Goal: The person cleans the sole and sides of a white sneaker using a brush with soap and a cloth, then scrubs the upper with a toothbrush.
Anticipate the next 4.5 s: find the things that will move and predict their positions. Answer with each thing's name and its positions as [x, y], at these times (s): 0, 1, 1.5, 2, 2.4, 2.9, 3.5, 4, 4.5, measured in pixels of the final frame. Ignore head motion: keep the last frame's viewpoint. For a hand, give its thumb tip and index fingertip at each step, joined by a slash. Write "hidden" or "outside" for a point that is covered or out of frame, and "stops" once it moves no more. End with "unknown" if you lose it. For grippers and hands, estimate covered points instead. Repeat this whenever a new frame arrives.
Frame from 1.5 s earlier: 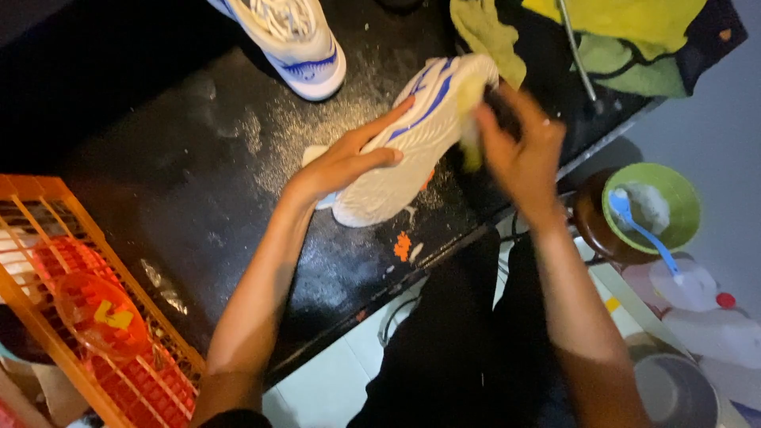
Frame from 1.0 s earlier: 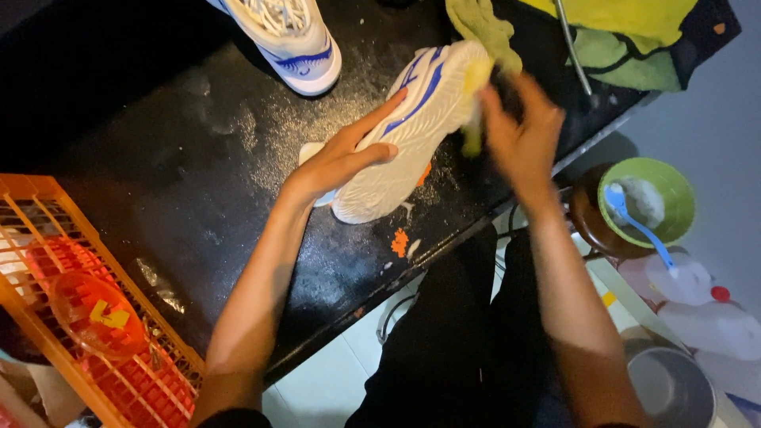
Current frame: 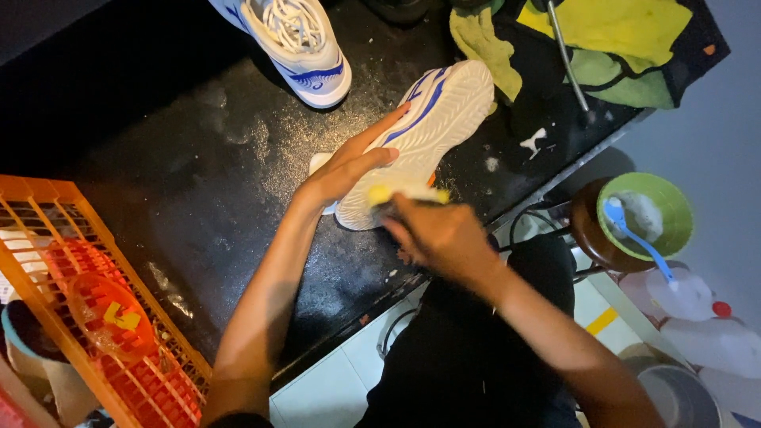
white and blue sneaker: [416, 140] [410, 145] [411, 139] [404, 132] [419, 137] [428, 132] [391, 119] [374, 106] [397, 101]
yellow-bristled scrub brush: [407, 200] [377, 227] [423, 197] [468, 223] [500, 250] [503, 261] [472, 239] [446, 255] [428, 268]
left hand: [396, 152]/[409, 107] [394, 151]/[403, 104] [393, 144]/[400, 99] [378, 132]/[386, 79] [363, 115]/[404, 116] [376, 122]/[418, 121] [373, 171]/[317, 79] [345, 162]/[308, 80] [384, 179]/[332, 88]
right hand: [390, 221]/[392, 200] [358, 257]/[356, 227] [416, 201]/[428, 180] [481, 218]/[494, 196] [528, 242]/[537, 224] [529, 253]/[535, 231] [468, 246]/[489, 219] [440, 268]/[456, 240] [420, 287]/[435, 255]

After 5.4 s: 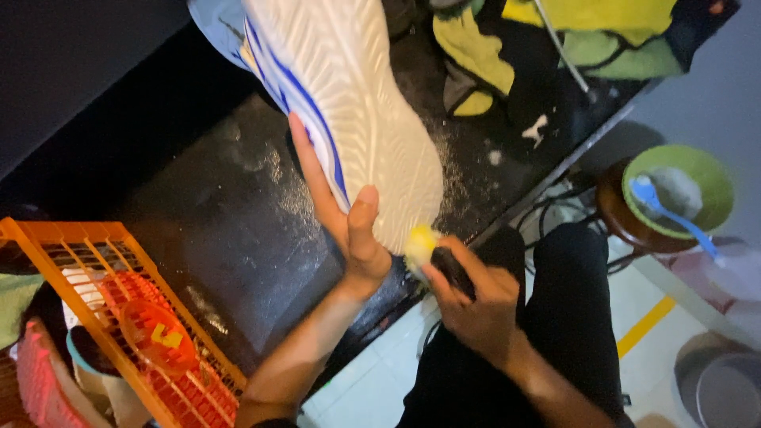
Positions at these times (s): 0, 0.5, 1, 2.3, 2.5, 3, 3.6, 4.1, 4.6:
white and blue sneaker: [354, 109] [387, 116] [392, 107] [392, 118] [413, 124] [413, 109] [409, 110] [395, 104] [329, 92]
yellow-bristled scrub brush: [434, 256] [451, 234] [473, 211] [457, 243] [497, 214] [478, 219] [461, 225] [581, 183] [586, 99]
left hand: [374, 196]/[294, 115] [404, 195]/[335, 123] [422, 212]/[350, 133] [397, 200]/[314, 112] [428, 206]/[347, 115] [423, 191]/[350, 102] [419, 183]/[358, 113] [347, 142]/[343, 80] [280, 132]/[318, 82]
right hand: [427, 270]/[442, 243] [450, 247]/[471, 218] [474, 218]/[497, 188] [467, 258]/[474, 233] [513, 220]/[524, 188] [482, 226]/[502, 199] [461, 233]/[482, 206] [625, 173]/[618, 168] [587, 122]/[595, 73]

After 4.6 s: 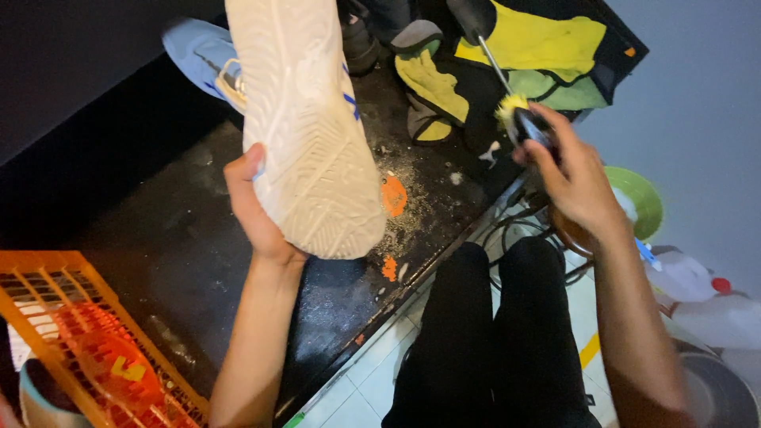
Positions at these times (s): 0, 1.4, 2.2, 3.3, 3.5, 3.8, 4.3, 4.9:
white and blue sneaker: [303, 119] [340, 131] [354, 130] [368, 177] [371, 180] [361, 204] [403, 154] [371, 153]
yellow-bristled scrub brush: [526, 125] [505, 140] stops
green and grey cloth: [429, 86] [429, 86] [408, 83] [312, 110] [330, 114] [308, 162] [341, 204] [312, 265]
left hand: [257, 154]/[292, 110] [300, 143]/[327, 118] [314, 142]/[338, 112] [352, 158]/[361, 128] [361, 164]/[367, 131] [348, 153]/[377, 142] [332, 147]/[374, 137] [306, 147]/[373, 152]
right hand: [528, 144]/[531, 103] [528, 180]/[506, 153] [411, 115]/[433, 59] [400, 117]/[384, 77] [401, 140]/[384, 103] [375, 204]/[353, 162] [350, 267]/[337, 230] [342, 308]/[314, 290]

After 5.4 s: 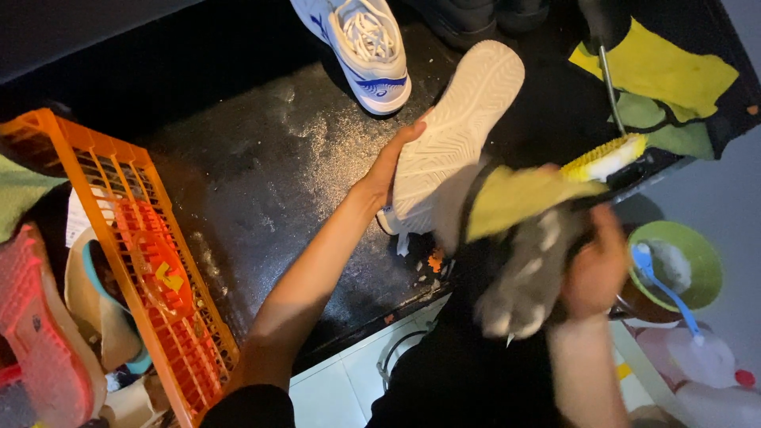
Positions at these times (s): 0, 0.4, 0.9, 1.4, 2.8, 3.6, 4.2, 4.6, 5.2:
white and blue sneaker: [452, 133] [443, 152] [458, 135] [452, 130] [479, 138] [446, 175] [466, 134] [455, 134] [453, 133]
green and grey cloth: [517, 232] [476, 126] [430, 206] [473, 221] [443, 234] [480, 111] [401, 226] [459, 243] [481, 162]
left hand: [422, 122]/[444, 119] [426, 131]/[435, 108] [426, 135]/[438, 105] [413, 126]/[440, 126] [435, 143]/[459, 105] [434, 138]/[445, 106] [433, 140]/[446, 102] [416, 123]/[439, 103] [425, 128]/[438, 98]
right hand: [587, 231]/[584, 204] [466, 181]/[454, 124] [393, 257]/[384, 236] [454, 249]/[463, 232] [455, 223]/[402, 216] [466, 116]/[484, 73] [394, 240]/[388, 233] [457, 257]/[459, 242] [463, 185]/[466, 163]

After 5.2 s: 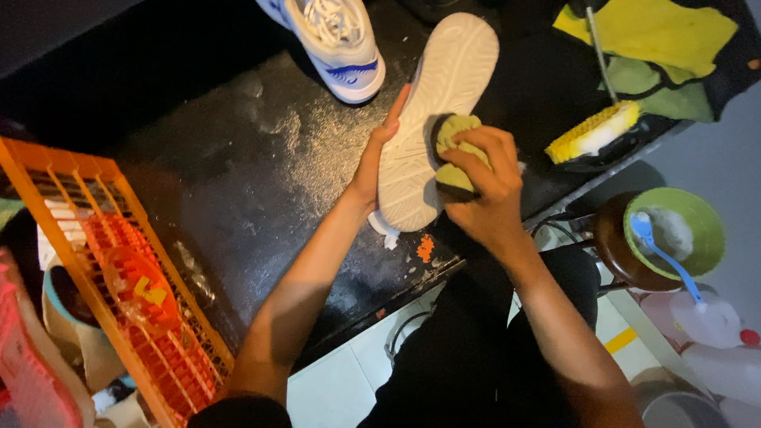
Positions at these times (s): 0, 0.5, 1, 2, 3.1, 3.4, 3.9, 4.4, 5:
white and blue sneaker: [428, 121] [441, 125] [448, 125] [460, 128] [434, 122] [436, 124] [436, 124] [435, 131] [424, 145]
green and grey cloth: [457, 152] [461, 255] [471, 246] [458, 255] [524, 34] [521, 63] stops
left hand: [396, 119]/[410, 84] [398, 128]/[419, 89] [400, 137]/[424, 87] [424, 152]/[444, 89] [383, 129]/[414, 90] [386, 128]/[414, 90] [387, 130]/[416, 89] [385, 126]/[419, 107] [392, 148]/[431, 136]
right hand: [442, 177]/[442, 155] [454, 271]/[447, 242] [467, 250]/[463, 179] [464, 251]/[472, 167] [496, 46]/[519, 13] [484, 96]/[502, 20] [632, 115]/[659, 103] [595, 130]/[642, 139] [584, 126]/[669, 117]

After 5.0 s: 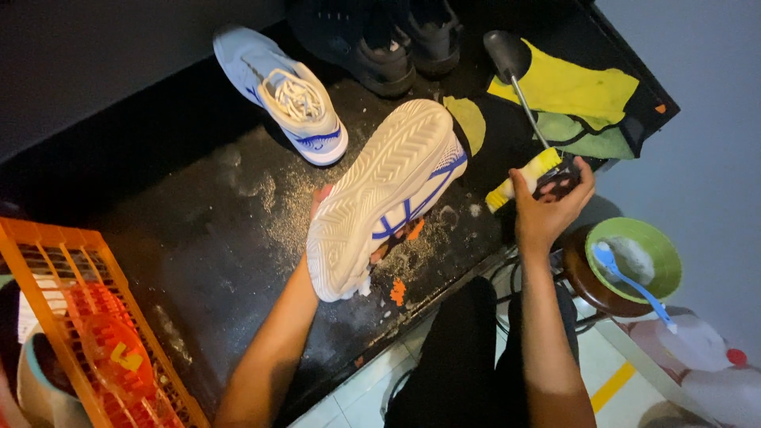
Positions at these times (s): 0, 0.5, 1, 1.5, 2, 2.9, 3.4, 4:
white and blue sneaker: [380, 196] [393, 215] [389, 228] [379, 221] [370, 217] [375, 212] [380, 206] [382, 207]
yellow-bristled scrub brush: [529, 181] [531, 193] [498, 224] [381, 250] [361, 248] [451, 162] [464, 154] [460, 168]
left hand: [351, 201]/[388, 188] [357, 225]/[396, 179] [405, 251]/[402, 184] [371, 216]/[382, 176] [356, 213]/[373, 177] [361, 205]/[377, 169] [363, 201]/[381, 169] [362, 207]/[382, 170]
right hand: [517, 171]/[578, 160] [531, 177]/[567, 170] [497, 209]/[523, 195] [381, 259]/[386, 236] [381, 258]/[393, 215] [451, 168]/[493, 131] [456, 167]/[491, 125] [445, 189]/[473, 152]

